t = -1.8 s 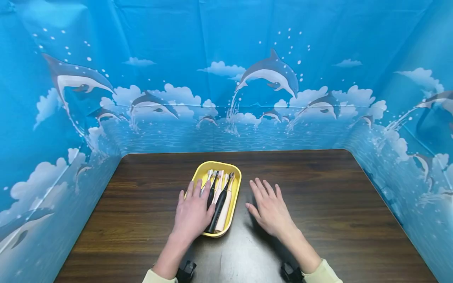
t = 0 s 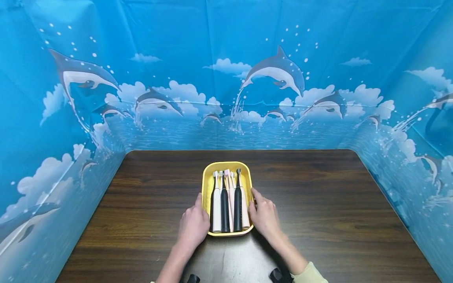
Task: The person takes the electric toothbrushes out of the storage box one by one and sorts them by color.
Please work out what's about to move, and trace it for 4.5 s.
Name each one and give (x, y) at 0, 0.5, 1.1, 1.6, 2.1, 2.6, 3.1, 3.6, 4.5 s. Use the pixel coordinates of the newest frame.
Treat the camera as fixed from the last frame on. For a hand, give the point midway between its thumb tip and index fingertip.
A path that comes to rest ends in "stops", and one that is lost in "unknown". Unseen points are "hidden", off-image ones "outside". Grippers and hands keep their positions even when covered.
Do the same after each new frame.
black electric toothbrush: (238, 204) (238, 204) (238, 204) (235, 202) (240, 198) (241, 198) (250, 183) (270, 160) (272, 163)
right hand: (246, 195) (240, 179) (233, 175) (230, 179) (231, 192) (233, 196) (243, 182) (262, 161) (266, 162)

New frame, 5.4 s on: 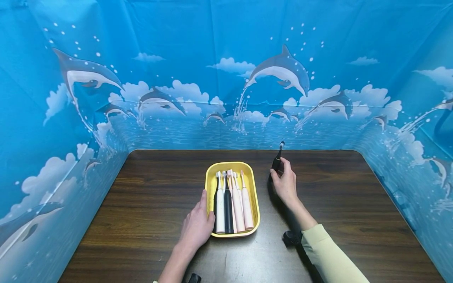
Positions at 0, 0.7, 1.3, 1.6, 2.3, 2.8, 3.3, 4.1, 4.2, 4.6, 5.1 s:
pink electric toothbrush: (238, 204) (238, 204) (238, 204) (238, 204) (238, 204) (237, 204) (236, 202) (239, 201) (241, 198) (254, 183) (287, 176)
right hand: (270, 164) (280, 155) (248, 160) (234, 169) (228, 173) (229, 176) (226, 185) (230, 191) (232, 189) (248, 176) (281, 169)

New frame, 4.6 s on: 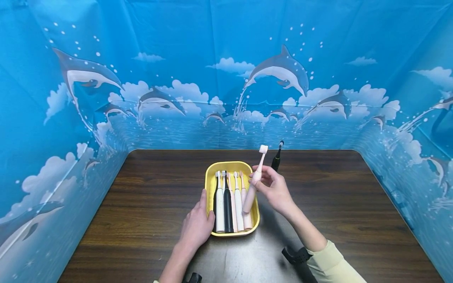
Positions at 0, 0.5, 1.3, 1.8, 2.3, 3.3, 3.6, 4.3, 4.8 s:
pink electric toothbrush: (254, 182) (286, 176) (322, 164) stops
right hand: (248, 175) (280, 169) (319, 157) (323, 161) (321, 161) (335, 157) (319, 160) (245, 177) (225, 176)

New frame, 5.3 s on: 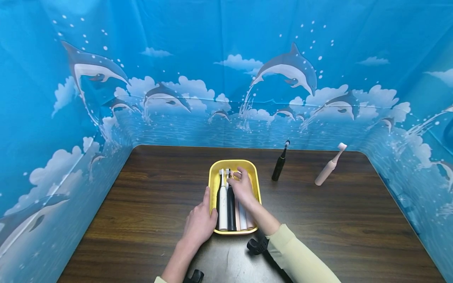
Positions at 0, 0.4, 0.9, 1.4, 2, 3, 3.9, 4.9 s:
black electric toothbrush with white bristles: (231, 204) (230, 202) (232, 200) (235, 198) (257, 176) (292, 167) (288, 166) (286, 167)
right hand: (228, 173) (227, 175) (224, 185) (228, 189) (250, 170) (286, 163) (282, 164) (285, 161)

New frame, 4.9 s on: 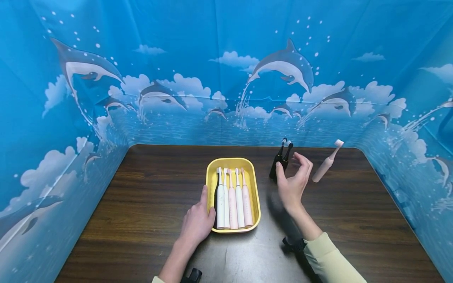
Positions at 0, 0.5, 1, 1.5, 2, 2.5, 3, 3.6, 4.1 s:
white electric toothbrush: (221, 201) (221, 201) (221, 201) (221, 201) (218, 201) (218, 199) (222, 197) (242, 181) (266, 178)
right hand: (282, 159) (241, 175) (221, 174) (220, 171) (217, 171) (210, 184) (215, 194) (236, 178) (261, 176)

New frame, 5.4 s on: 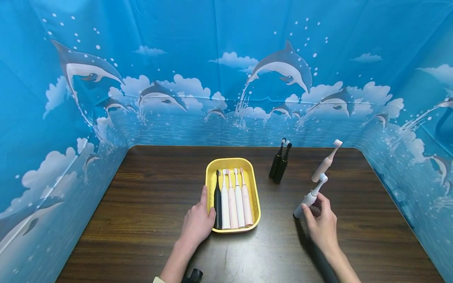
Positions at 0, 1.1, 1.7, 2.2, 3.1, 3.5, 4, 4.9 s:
right hand: (304, 201) (304, 199) (307, 202) (246, 188) (230, 172) (231, 171) (231, 175) (229, 193)

